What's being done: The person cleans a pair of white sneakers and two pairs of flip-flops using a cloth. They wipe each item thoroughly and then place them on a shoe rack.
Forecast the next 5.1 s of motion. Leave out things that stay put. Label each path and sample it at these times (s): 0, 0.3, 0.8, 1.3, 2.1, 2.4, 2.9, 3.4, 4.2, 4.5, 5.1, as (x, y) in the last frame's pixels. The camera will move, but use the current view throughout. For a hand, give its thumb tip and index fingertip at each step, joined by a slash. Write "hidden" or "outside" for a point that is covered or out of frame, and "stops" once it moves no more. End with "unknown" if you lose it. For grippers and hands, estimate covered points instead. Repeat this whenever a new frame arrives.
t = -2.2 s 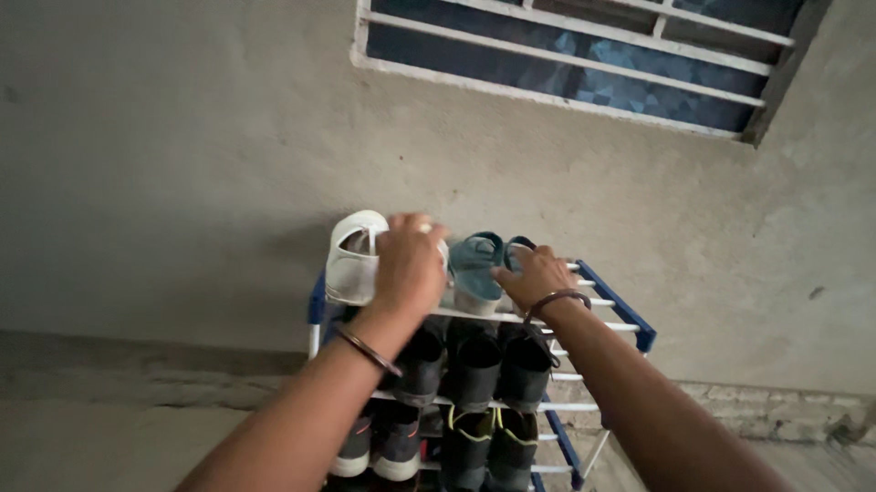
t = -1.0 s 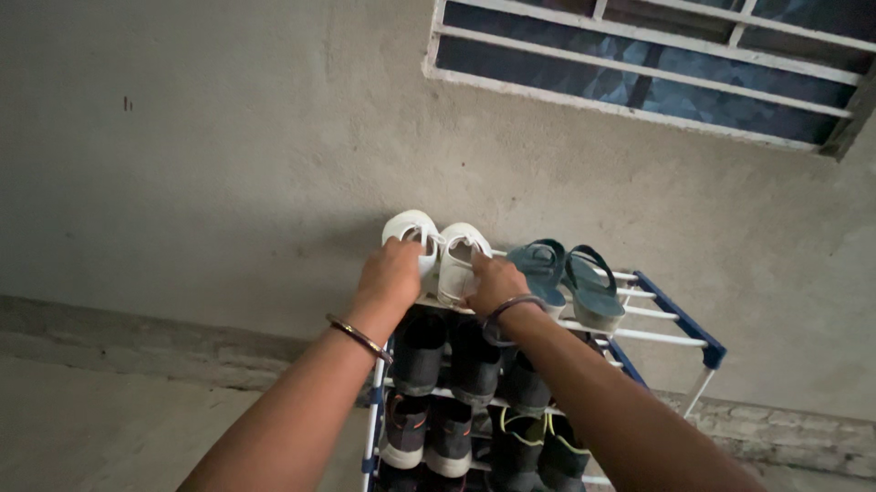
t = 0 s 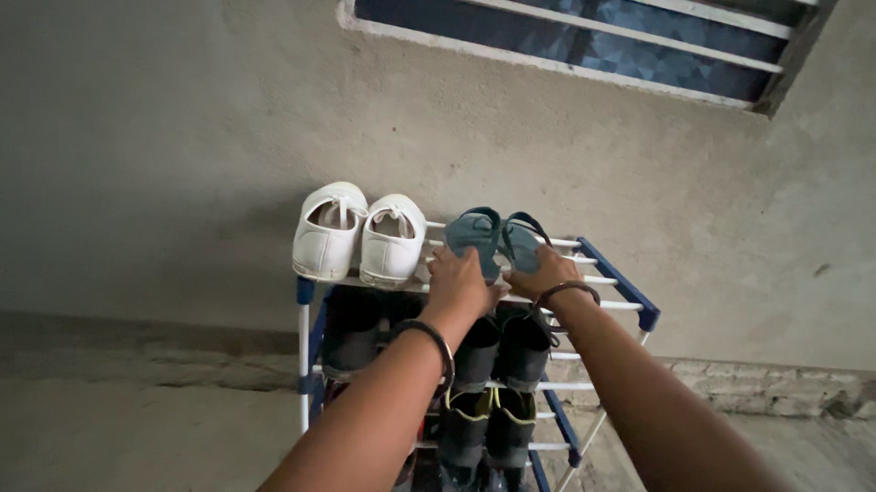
teal flip-flop: (471, 243) (468, 240) (458, 237) (454, 234) (484, 243) (484, 243) hidden hidden hidden hidden hidden
teal flip-flop: (524, 245) (519, 241) (507, 240) (505, 241) (537, 248) (537, 248) hidden hidden hidden hidden hidden
left hand: (503, 290)/(471, 256) (497, 279)/(458, 243) (478, 277)/(448, 245) (465, 280)/(465, 241) (624, 339)/(636, 307) (804, 445)/(812, 411) outside outside outside outside outside
right hand: (507, 277)/(539, 254) (504, 275)/(533, 252) (489, 273)/(520, 253) (490, 288)/(525, 245) (692, 352)/(744, 298) outside outside outside outside outside outside

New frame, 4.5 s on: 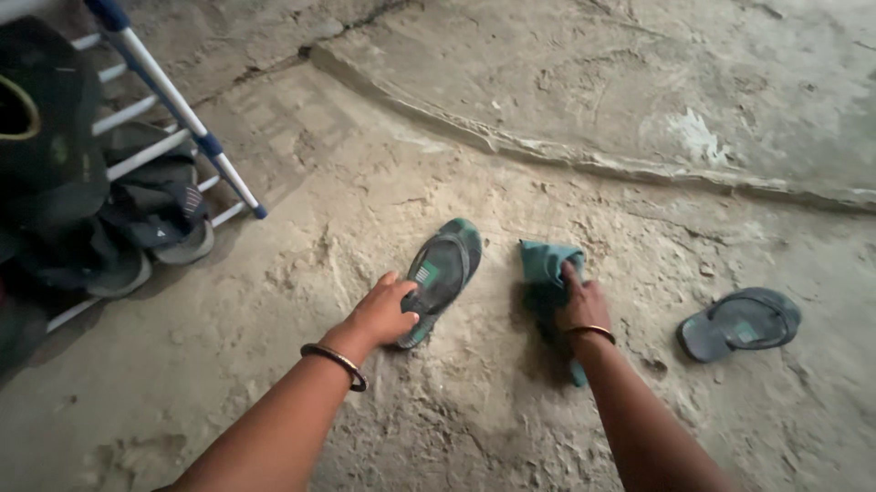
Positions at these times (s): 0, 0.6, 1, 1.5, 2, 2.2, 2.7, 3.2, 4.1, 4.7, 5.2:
gray and green flip-flop: (438, 282) (451, 298) stops
gray and green flip-flop: (739, 324) (739, 324) (739, 324) (739, 324) (761, 333) (768, 342) (749, 339) (699, 313) (431, 301) stops
teal cloth: (550, 290) (537, 206) (598, 119) (528, 296) (663, 341) (673, 347) (658, 348) (638, 325) (408, 279) (411, 252) (457, 254)
left hand: (416, 316)/(413, 282) (411, 317)/(418, 301) (391, 297)/(392, 286) (431, 296)/(430, 281) (441, 300)/(442, 285) (438, 300)/(439, 286) (440, 297)/(441, 282) (421, 287)/(419, 274) (338, 285)/(343, 278) (358, 280)/(361, 273) (369, 282)/(372, 274)
right hand: (549, 312)/(564, 274) (513, 243)/(543, 212) (559, 190)/(570, 178) (554, 301)/(568, 272) (700, 331)/(707, 321) (705, 330)/(706, 328) (682, 333)/(685, 332) (652, 303)/(647, 313) (440, 262)/(436, 248) (451, 236)/(450, 233) (473, 273)/(472, 252)

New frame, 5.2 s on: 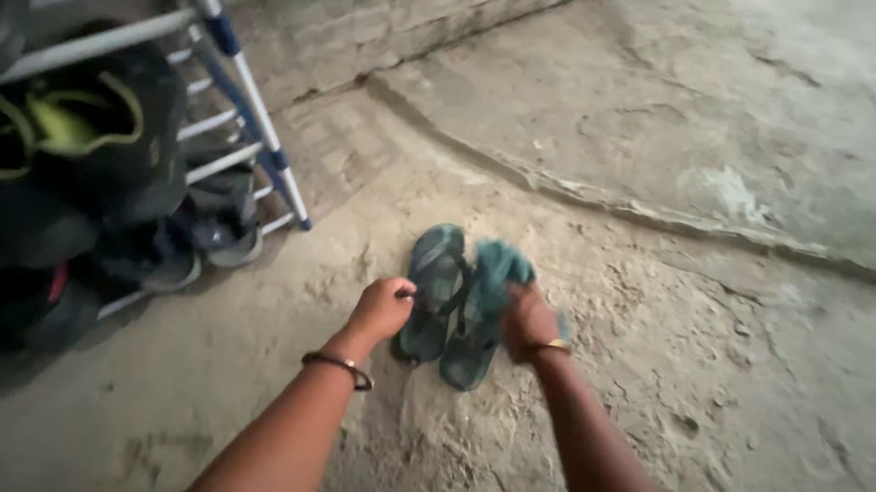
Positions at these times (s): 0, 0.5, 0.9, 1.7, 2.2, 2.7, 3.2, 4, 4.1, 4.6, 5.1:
gray and green flip-flop: (433, 292) (433, 292) (433, 292) (433, 292) (428, 290) (431, 300) (385, 308) (360, 316) (360, 317) (374, 307) (385, 340)
gray and green flip-flop: (478, 328) (478, 328) (478, 328) (478, 328) (478, 328) (477, 334) (426, 360) (396, 380) (414, 366) (429, 334) (426, 311)
teal cloth: (501, 279) (452, 269) (574, 126) (484, 276) (534, 293) (523, 301) (534, 253) (432, 324) (451, 301) (469, 269) (433, 287)
left hand: (406, 298)/(409, 290) (405, 300)/(408, 293) (423, 316)/(419, 290) (411, 314)/(413, 314) (459, 305)/(461, 288) (469, 327)/(470, 311) (407, 345)/(409, 339) (397, 357)/(398, 349) (401, 357)/(402, 349) (428, 326)/(418, 306) (422, 338)/(428, 319)
right hand: (510, 299)/(510, 278) (478, 290)/(479, 264) (573, 196)/(583, 159) (511, 298)/(518, 276) (546, 307)/(549, 303) (515, 302)/(528, 291) (506, 295)/(527, 267) (459, 332)/(456, 317) (469, 304)/(473, 292) (503, 250)/(506, 222) (457, 338)/(460, 322)

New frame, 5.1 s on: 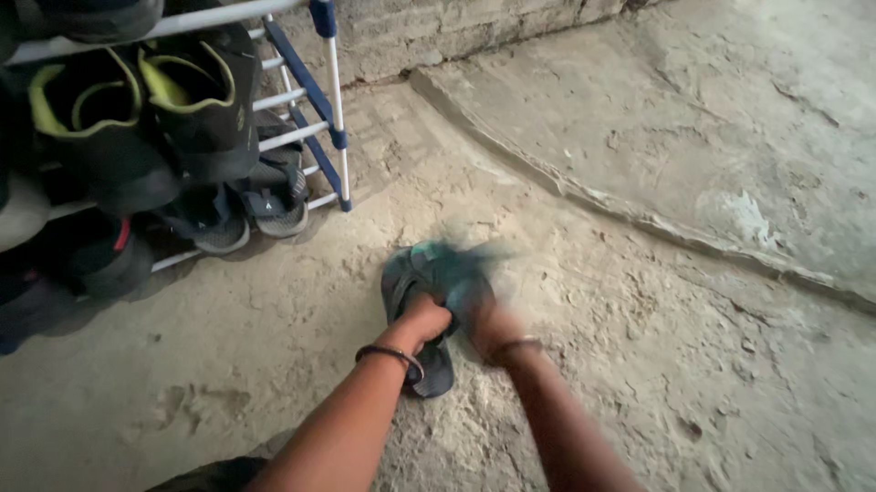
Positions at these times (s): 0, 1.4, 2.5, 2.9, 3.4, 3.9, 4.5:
gray and green flip-flop: (415, 314) (420, 317) (417, 295) (431, 327) (417, 317) (392, 312) (415, 299)
gray and green flip-flop: (458, 290) (471, 310) (464, 290) (472, 302) (464, 292) (460, 291) (457, 313)
teal cloth: (463, 271) (479, 221) (479, 308) (564, 321) (593, 346) stops
left hand: (448, 317)/(453, 301) (442, 300)/(449, 280) (435, 296)/(442, 279) (427, 293)/(434, 272) (401, 297)/(399, 281) (439, 315)/(418, 302) (440, 303)/(424, 298)
right hand: (479, 322)/(482, 307) (481, 257)/(479, 233) (475, 350)/(468, 333) (588, 333)/(599, 326) (467, 326)/(465, 311) (468, 324)/(464, 313) (455, 310)/(460, 303)

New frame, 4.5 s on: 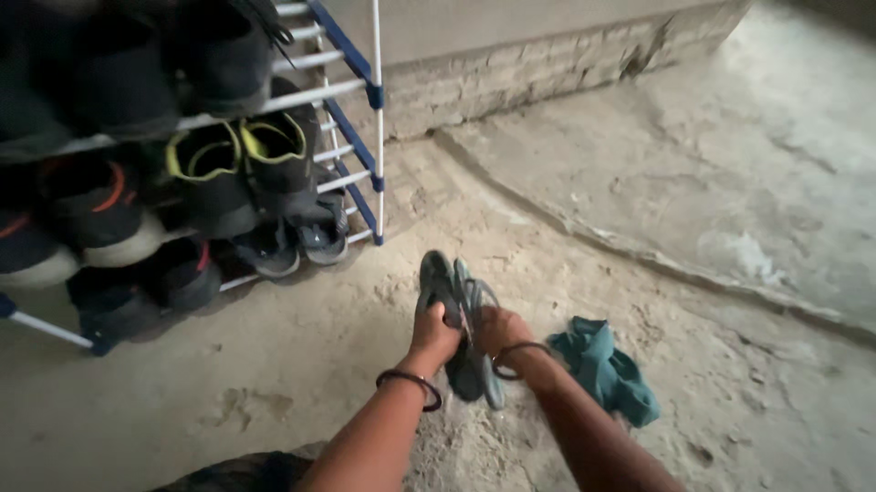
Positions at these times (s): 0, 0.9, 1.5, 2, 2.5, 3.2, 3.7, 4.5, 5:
gray and green flip-flop: (442, 318) outside outside outside outside outside outside outside outside
gray and green flip-flop: (478, 328) outside outside outside outside outside outside outside outside
left hand: (463, 322)/(450, 317) outside outside outside outside (232, 14)/outside (258, 2)/outside outside outside
right hand: (476, 327)/(481, 323) (493, 7)/outside outside outside outside outside outside outside outside

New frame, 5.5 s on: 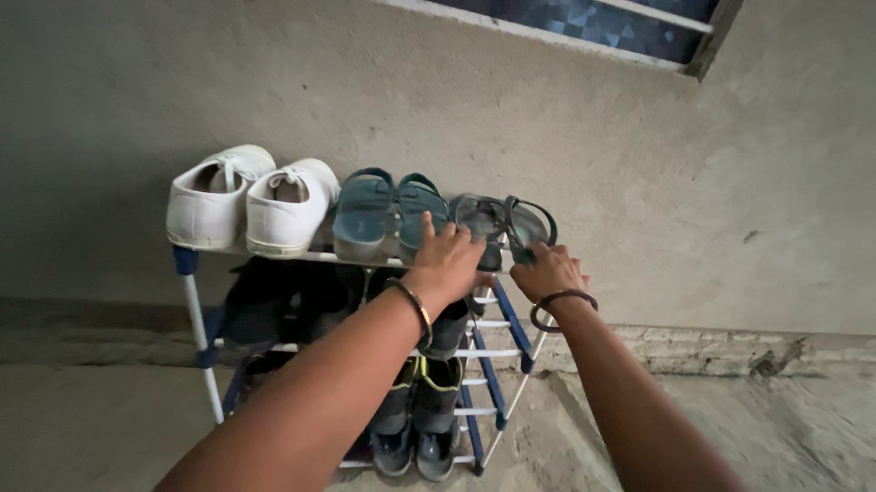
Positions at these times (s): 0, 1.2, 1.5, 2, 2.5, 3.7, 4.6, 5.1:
left hand: (492, 284)/(478, 247) (392, 272)/(382, 229) (397, 275)/(386, 228) (395, 290)/(388, 233) (386, 293)/(377, 238) (388, 297)/(374, 240) (380, 305)/(366, 248) (366, 309)/(362, 266)
right hand: (515, 271)/(529, 251) (475, 263)/(472, 261) (474, 264)/(474, 259) (472, 265)/(473, 259) (480, 266)/(482, 255) (482, 269)/(482, 253) (491, 270)/(486, 256) (480, 270)/(484, 252)

